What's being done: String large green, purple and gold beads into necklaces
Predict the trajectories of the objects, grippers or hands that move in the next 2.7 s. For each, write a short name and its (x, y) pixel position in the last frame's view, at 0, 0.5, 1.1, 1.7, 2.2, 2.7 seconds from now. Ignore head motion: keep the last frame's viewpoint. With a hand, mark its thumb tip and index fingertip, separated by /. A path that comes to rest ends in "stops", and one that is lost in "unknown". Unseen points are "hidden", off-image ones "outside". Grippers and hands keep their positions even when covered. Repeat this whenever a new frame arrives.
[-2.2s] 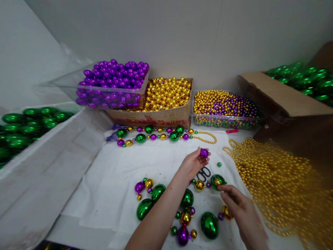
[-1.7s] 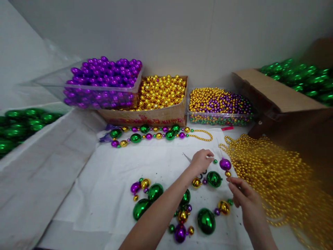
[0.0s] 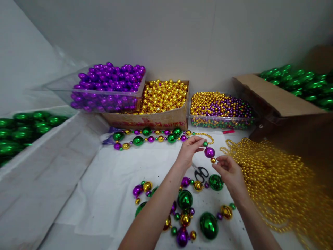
large purple bead: (210, 152) (201, 162) (209, 158) (184, 164) (153, 153) (124, 153)
small green bead: (206, 144) (199, 158) (206, 153) (176, 151) (150, 150) (119, 147)
long beading needle: (211, 155) (198, 147) (206, 136) (250, 102) hidden hidden
unfinished green, purple and gold bead necklace: (185, 200) (184, 200) (182, 199) (181, 200) (178, 202) (166, 200)
left hand: (205, 140)/(205, 142) (199, 140)/(198, 141) (201, 133)/(205, 133) (202, 146)/(200, 150) (162, 137)/(160, 140) (124, 126)/(120, 128)
right hand: (213, 163)/(217, 160) (205, 158)/(203, 152) (208, 134)/(210, 137) (229, 121)/(232, 124) (226, 159)/(228, 163) (219, 167)/(219, 171)

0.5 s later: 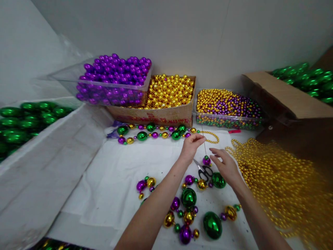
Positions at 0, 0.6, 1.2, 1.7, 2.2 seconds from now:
large purple bead: (207, 161) (217, 158) (191, 162) (159, 149) (130, 148)
small green bead: (206, 157) (215, 152) (183, 149) (157, 147) (125, 141)
long beading needle: (204, 145) (214, 134) (267, 101) hidden hidden
unfinished green, purple and gold bead necklace: (188, 199) (188, 198) (187, 198) (183, 200) (172, 198)
left hand: (206, 139)/(205, 140) (209, 131)/(213, 131) (211, 144)/(208, 148) (168, 134)/(166, 136) (130, 120)/(126, 122)
right hand: (211, 157)/(208, 151) (217, 133)/(218, 136) (242, 121)/(244, 123) (232, 159)/(234, 163) (224, 167)/(223, 170)

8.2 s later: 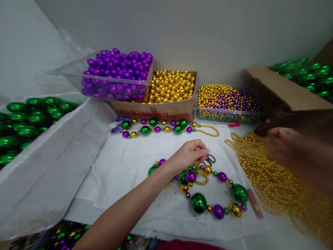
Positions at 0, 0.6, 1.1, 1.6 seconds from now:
large purple bead: (191, 176) (217, 168) (214, 172) (210, 177)
unfinished green, purple and gold bead necklace: (202, 184) (226, 184) (237, 186) (256, 189)
left hand: (210, 151)/(206, 153) (241, 152)/(235, 154) unknown
right hand: (274, 132)/(262, 135) (233, 155)/(239, 157) unknown

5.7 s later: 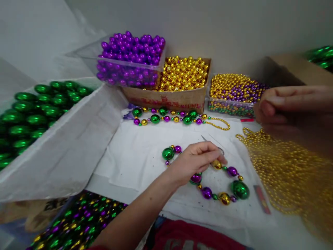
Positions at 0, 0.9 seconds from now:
unfinished green, purple and gold bead necklace: (208, 177) (220, 183)
left hand: (220, 153)/(220, 159) (210, 143)/(209, 150)
right hand: (274, 99)/(276, 111) (270, 119)/(279, 134)

